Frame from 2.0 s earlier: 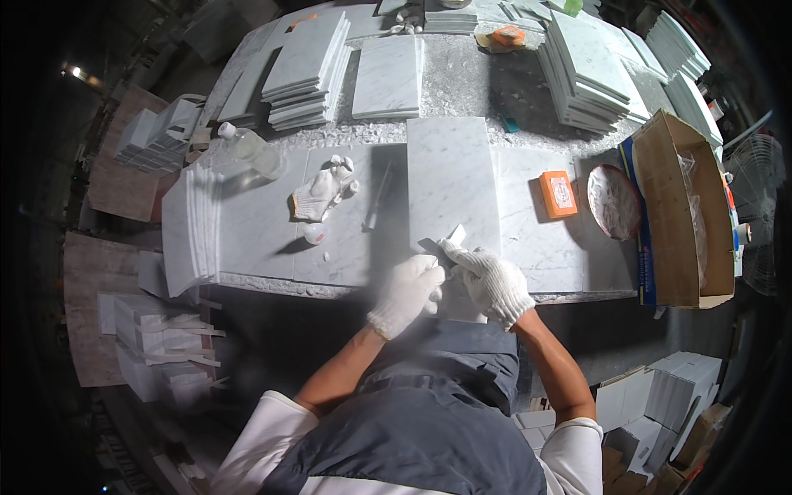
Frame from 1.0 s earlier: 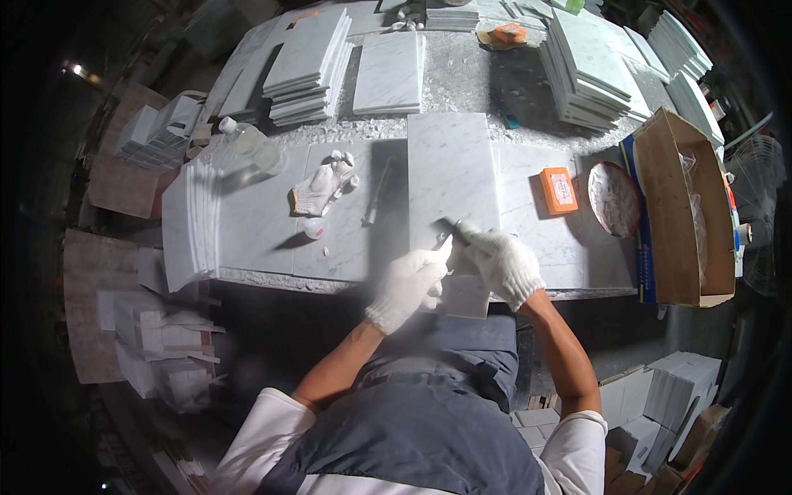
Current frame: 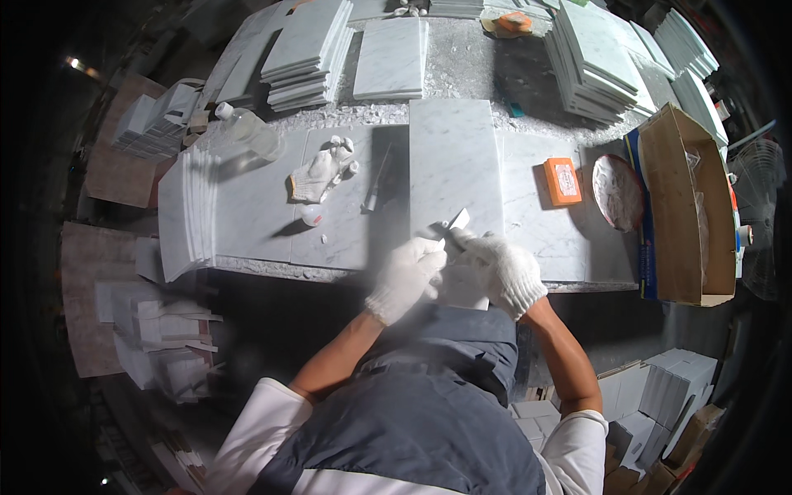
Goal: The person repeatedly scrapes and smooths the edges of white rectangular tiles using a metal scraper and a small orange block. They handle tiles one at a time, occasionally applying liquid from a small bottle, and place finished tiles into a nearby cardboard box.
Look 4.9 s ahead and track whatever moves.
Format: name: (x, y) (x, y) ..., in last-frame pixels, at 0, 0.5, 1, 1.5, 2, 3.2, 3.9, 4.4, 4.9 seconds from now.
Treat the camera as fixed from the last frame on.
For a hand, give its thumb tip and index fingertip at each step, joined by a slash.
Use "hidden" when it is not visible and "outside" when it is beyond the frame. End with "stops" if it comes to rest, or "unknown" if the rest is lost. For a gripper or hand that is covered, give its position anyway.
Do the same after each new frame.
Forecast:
flat steel scraper blade: (455, 224) (457, 225) (447, 238) (454, 230) (446, 241) (447, 239) (447, 240) (449, 235) (455, 227)
narrow metal putty blade: (445, 234) (443, 239) (448, 227) (447, 231) (452, 226) (460, 215) (459, 216) (447, 227) (444, 233)
right hand: (473, 254)/(462, 233) (473, 251)/(462, 234) (477, 247)/(465, 225) (469, 256)/(456, 226) (469, 250)/(460, 228) (472, 243)/(464, 219) (465, 247)/(454, 217) (469, 250)/(458, 233) (472, 255)/(462, 234)

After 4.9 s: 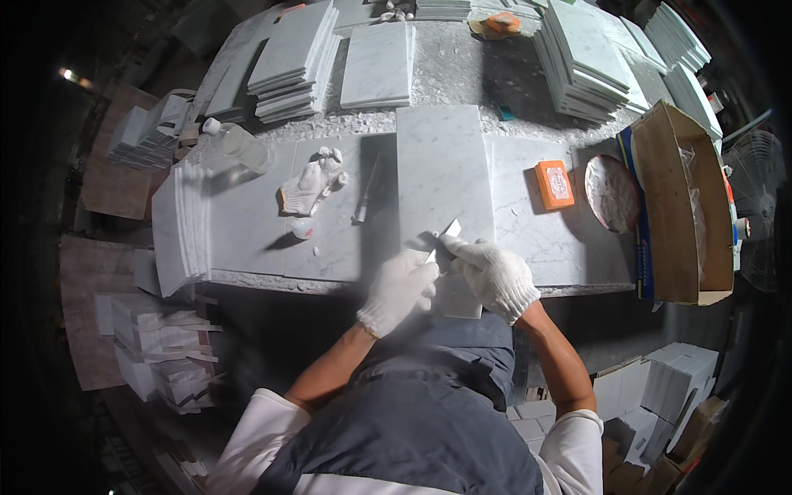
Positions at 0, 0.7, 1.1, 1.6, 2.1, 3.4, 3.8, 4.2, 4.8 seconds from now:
flat steel scraper blade: (445, 236) (437, 250) (452, 251) (443, 258) hidden (478, 263) (525, 279) (568, 260) (551, 245)
narrow metal putty blade: (434, 243) (438, 235) (480, 222) (461, 247) (486, 242) (621, 230) stops
left hand: (434, 268)/(436, 269) (434, 266)/(435, 268) (431, 272)/(432, 256) (431, 274)/(434, 261) (443, 282)/(443, 268) (450, 287)/(449, 276) (493, 310)/(497, 301) (459, 186)/(470, 156) (486, 371)/(485, 355)
right hand: (464, 264)/(453, 243) (458, 266)/(447, 241) (489, 253)/(487, 229) (478, 274)/(472, 260) (496, 267)/(499, 242) (654, 251)/(663, 236) (511, 291)/(491, 277) (556, 265)/(546, 252) (533, 243)/(539, 230)

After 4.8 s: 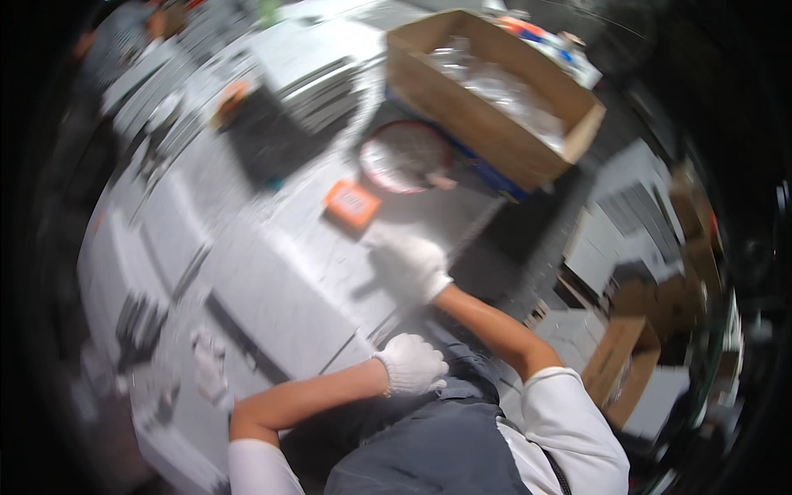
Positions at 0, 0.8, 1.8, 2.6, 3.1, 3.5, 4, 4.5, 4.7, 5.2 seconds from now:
flat steel scraper blade: (392, 254) (367, 254) (365, 244) (363, 243) (363, 242) (361, 241) (362, 241) (360, 242) (362, 242) hidden
left hand: (440, 386)/(429, 373) (436, 354)/(425, 349) (412, 348)/(406, 345) (416, 361)/(407, 355) (417, 362)/(407, 355) (416, 362)/(406, 355) (417, 363)/(405, 356) (413, 365)/(402, 358) (411, 364)/(400, 358) (408, 358)/(398, 350)
right hand: (382, 262)/(377, 248) (383, 262)/(376, 245) (378, 253)/(375, 240) (379, 253)/(373, 238) (380, 253)/(374, 239) (379, 256)/(369, 236) (376, 253)/(372, 238) (378, 256)/(370, 237) (379, 255)/(369, 234) (505, 368)/(497, 369)

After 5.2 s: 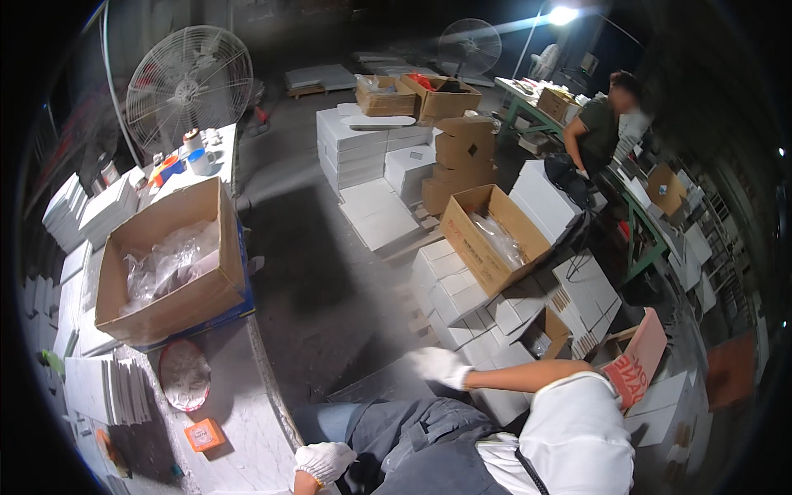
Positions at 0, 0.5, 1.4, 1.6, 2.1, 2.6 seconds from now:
right hand: (407, 374)/(406, 380) (469, 406)/(472, 408) (463, 405)/(470, 409) (465, 405)/(470, 407) (466, 404)/(471, 406) (456, 377)/(460, 380)

